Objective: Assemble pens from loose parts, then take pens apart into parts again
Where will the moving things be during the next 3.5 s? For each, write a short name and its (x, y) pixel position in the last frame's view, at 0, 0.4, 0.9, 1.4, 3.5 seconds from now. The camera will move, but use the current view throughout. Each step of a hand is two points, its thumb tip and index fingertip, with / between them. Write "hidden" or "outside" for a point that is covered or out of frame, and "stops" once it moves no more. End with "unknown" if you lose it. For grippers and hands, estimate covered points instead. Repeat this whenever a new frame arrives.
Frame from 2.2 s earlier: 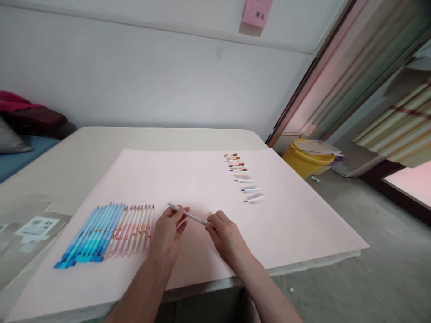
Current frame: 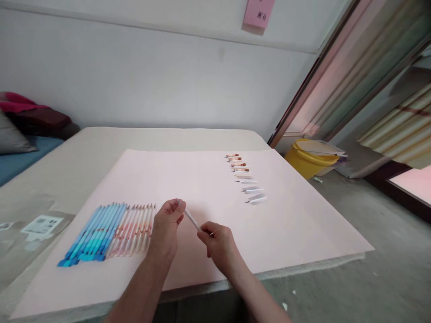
white pen: (191, 219) (191, 218) (192, 217) (192, 217) (161, 214)
left hand: (184, 203)/(183, 203) (186, 204)/(182, 199) (189, 206)/(182, 200) (189, 205)/(182, 198) (159, 208)/(154, 201)
right hand: (200, 232)/(200, 240) (200, 232)/(200, 239) (200, 231)/(201, 239) (198, 231)/(201, 238) (174, 227)/(174, 232)

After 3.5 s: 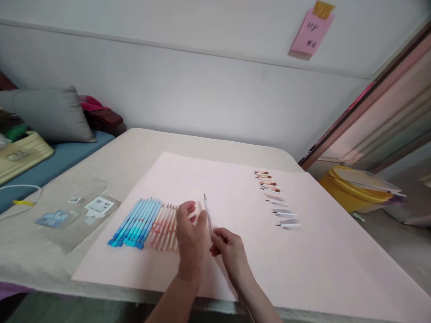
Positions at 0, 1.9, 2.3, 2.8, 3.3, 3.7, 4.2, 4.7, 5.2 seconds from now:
white pen: (209, 218) (214, 230) stops
white pen barrel: (290, 223) (290, 223) (290, 223) hidden hidden hidden (267, 235) (280, 236) (280, 236)
white pen tip section: hidden hidden hidden hidden hidden hidden hidden (237, 239) (223, 233)
thin pen refill: (287, 226) (287, 226) (287, 226) (286, 228) (285, 231) (257, 231) (246, 236) (242, 240) (238, 244)
left hand: (204, 212)/(198, 204) (250, 250)/(257, 242) (248, 251)/(251, 249) (247, 263)/(249, 265) (240, 258)/(242, 258) (217, 236)/(215, 235) (225, 232)/(224, 230) (245, 245)/(244, 243) (228, 232)/(226, 231)
right hand: (211, 233)/(209, 238) (230, 230)/(228, 231) (302, 231)/(300, 222) (296, 232)/(293, 219) (295, 235)/(286, 230) (267, 237)/(259, 233) (258, 242)/(251, 238) (244, 248)/(240, 243) (246, 248)/(240, 244)

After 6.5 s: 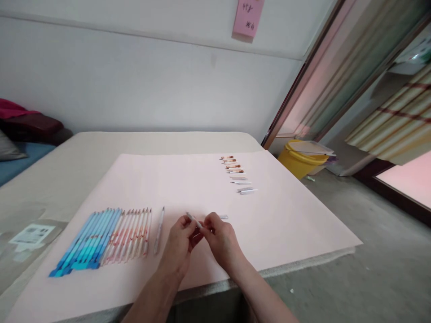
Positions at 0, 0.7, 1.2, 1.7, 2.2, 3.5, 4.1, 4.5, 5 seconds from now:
white pen barrel: (222, 217) (222, 217) (222, 217) (222, 217) hidden (201, 223) (195, 223) (189, 227) (186, 229)
white pen tip section: (193, 220) (182, 215) (180, 212) (183, 212) (181, 214) (178, 211) (178, 210) (174, 212) (175, 212)
left hand: (197, 218)/(197, 221) (188, 215)/(186, 216) (185, 212)/(183, 214) (191, 214)/(192, 217) (187, 216)/(185, 216) (184, 211)/(183, 212) (184, 210)/(185, 211) (183, 209)/(181, 213) (181, 209)/(178, 210)
right hand: (203, 227)/(204, 228) (208, 230)/(207, 226) (205, 230)/(205, 236) (204, 228)/(203, 235) (212, 218)/(211, 224) (209, 227)/(205, 230) (205, 228)/(201, 228) (200, 232)/(199, 239) (197, 236)/(198, 246)

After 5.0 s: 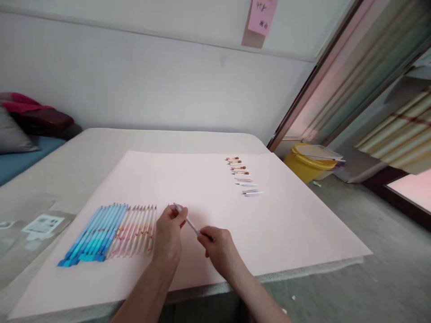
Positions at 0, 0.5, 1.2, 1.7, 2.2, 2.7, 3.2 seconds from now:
white pen barrel: (194, 228) (195, 227) (196, 226) (196, 237) stops
left hand: (187, 208)/(184, 208) (186, 206)/(183, 200) (187, 206)/(179, 197) stops
right hand: (202, 235)/(203, 245) (201, 236)/(201, 245) (201, 236)/(200, 245) (198, 235)/(194, 243) stops

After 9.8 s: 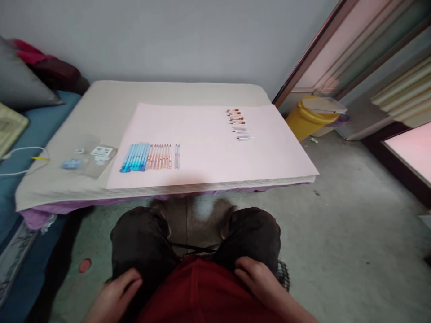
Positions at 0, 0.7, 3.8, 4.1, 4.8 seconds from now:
left hand: (147, 278)/(147, 281) (137, 283)/(138, 276) unknown
right hand: (232, 268)/(231, 266) (266, 309)/outside (307, 231)/(308, 236) (295, 169)/(294, 170) (255, 135)/(250, 133)

